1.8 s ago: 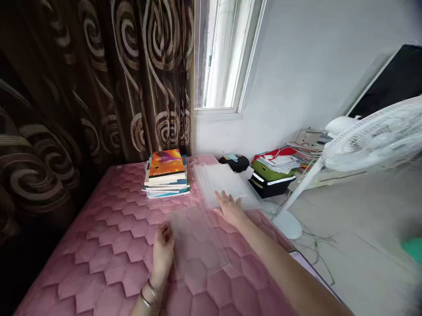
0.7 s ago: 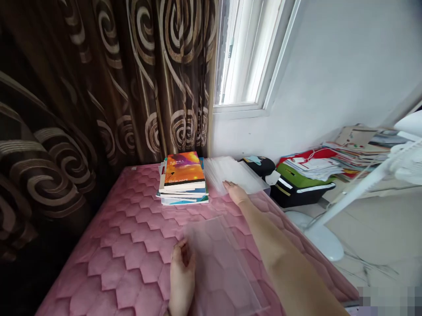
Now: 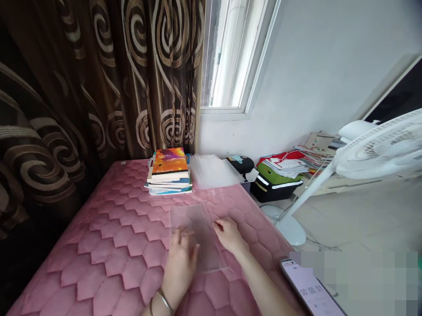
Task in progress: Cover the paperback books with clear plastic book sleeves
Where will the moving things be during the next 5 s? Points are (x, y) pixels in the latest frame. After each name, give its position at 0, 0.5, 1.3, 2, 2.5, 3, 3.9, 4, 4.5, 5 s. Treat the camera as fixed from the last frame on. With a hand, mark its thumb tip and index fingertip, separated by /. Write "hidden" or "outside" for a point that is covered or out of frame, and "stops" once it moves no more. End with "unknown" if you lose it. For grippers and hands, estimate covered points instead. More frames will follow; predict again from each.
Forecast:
clear plastic book sleeve: (196, 238) (196, 237) (167, 243) (181, 245) (180, 243) (175, 239) stops
orange Kite Runner paperback: (170, 161) (170, 161) (170, 161) (170, 161) (170, 161) (178, 175) (200, 219) (204, 230) (204, 234) (202, 234)
left hand: (192, 243)/(194, 232) (210, 249)/(201, 231) (123, 253)/(121, 240) (160, 251)/(169, 234) (180, 257)/(183, 235) (180, 259)/(184, 238) (180, 259)/(183, 241) (180, 259)/(183, 241) (180, 257)/(179, 238) (187, 276)/(183, 236)
right hand: (215, 222)/(211, 227) (204, 228)/(197, 229) (203, 231)/(205, 222) (215, 228)/(210, 225) (204, 205)/(203, 204) unknown

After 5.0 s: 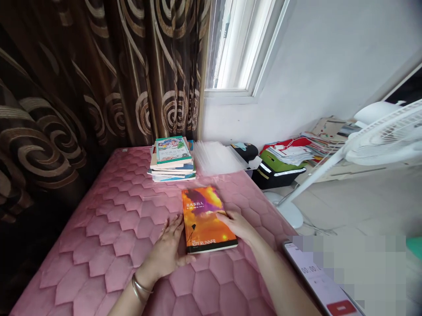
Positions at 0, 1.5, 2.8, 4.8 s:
clear plastic book sleeve: (183, 221) (183, 221) (183, 221) (185, 204)
orange Kite Runner paperback: (206, 219) (207, 221) (207, 221) (189, 244)
left hand: (193, 256)/(187, 221) (195, 266)/(189, 228) (195, 259)/(188, 222) (175, 178)/(178, 179)
right hand: (216, 213)/(215, 216) (217, 218)/(216, 219) (216, 217)/(222, 223) (196, 283)/(190, 268)

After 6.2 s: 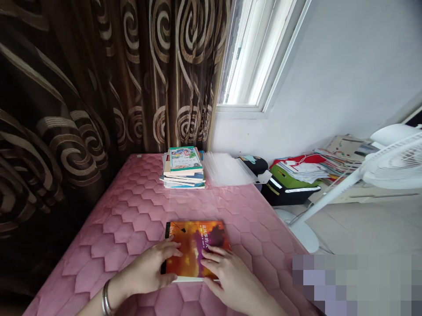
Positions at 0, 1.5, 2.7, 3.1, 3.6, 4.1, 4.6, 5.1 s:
orange Kite Runner paperback: (196, 250) (197, 243) stops
left hand: (171, 280)/(183, 257) (175, 194)/(175, 195) (174, 208)/(170, 198) (175, 208)/(173, 202) (174, 208)/(173, 207) (173, 209)/(173, 212) (172, 214)/(171, 222) (172, 214)/(169, 224)
right hand: (206, 277)/(197, 263) (184, 230)/(182, 214) (211, 205)/(215, 196) (211, 206)/(214, 201) (214, 205)/(215, 206) (217, 212)/(215, 217) (218, 215)/(216, 221) (218, 215)/(218, 223)

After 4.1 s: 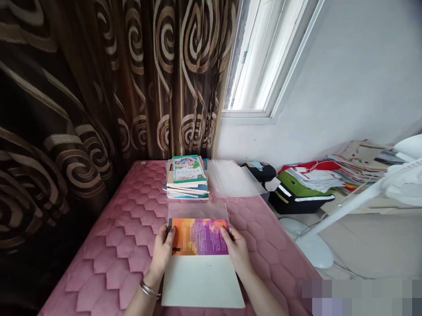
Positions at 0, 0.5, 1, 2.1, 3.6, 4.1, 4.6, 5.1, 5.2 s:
left hand: (176, 227)/(176, 229) (175, 232)/(174, 239) (174, 233)/(172, 242) (174, 234)/(171, 244) (175, 235)/(174, 243) (173, 235)/(173, 244) (173, 235)/(173, 237) stops
right hand: (222, 230)/(219, 235) (222, 234)/(220, 239) (223, 234)/(222, 241) stops

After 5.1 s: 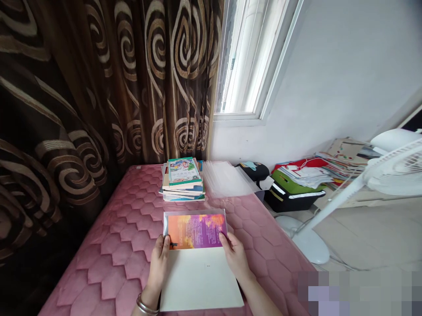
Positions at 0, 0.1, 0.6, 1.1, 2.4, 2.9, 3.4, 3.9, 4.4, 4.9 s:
clear plastic book sleeve: (195, 230) (195, 230) (195, 230) (195, 229) (195, 227) (195, 227) (195, 224) (193, 221) (194, 223) (196, 224)
left hand: (171, 237)/(171, 243) (171, 237)/(171, 242) (172, 238)/(172, 244) (172, 237)/(172, 244) (171, 237)/(172, 243) (171, 237)/(173, 241) (173, 233)/(172, 232) (172, 226)/(171, 223) (171, 229)/(171, 222) (187, 227)/(195, 217)
right hand: (220, 236)/(218, 241) (220, 236)/(218, 241) (220, 236)/(218, 240) (221, 235)/(222, 245) (222, 235)/(220, 243) (221, 235)/(223, 245) (220, 230)/(219, 238) (214, 219)/(217, 228) (215, 222)/(213, 217) (214, 222)/(210, 219)

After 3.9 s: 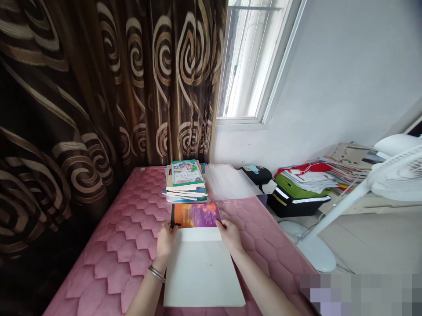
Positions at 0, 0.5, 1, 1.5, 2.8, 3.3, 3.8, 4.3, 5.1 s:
left hand: (175, 225)/(174, 223) (174, 229)/(174, 222) (189, 227)/(197, 218) (199, 227)/(198, 213) (198, 226)/(195, 212) (182, 223)/(172, 210) (197, 225)/(193, 209) (191, 223)/(184, 210) (177, 239)/(174, 229)
right hand: (216, 220)/(219, 229) (217, 223)/(215, 218) (217, 223)/(212, 220) (193, 218)/(192, 210) (194, 216)/(196, 209) (204, 218)/(210, 209) (202, 218)/(209, 209) (198, 216)/(203, 209) (174, 224)/(183, 215)

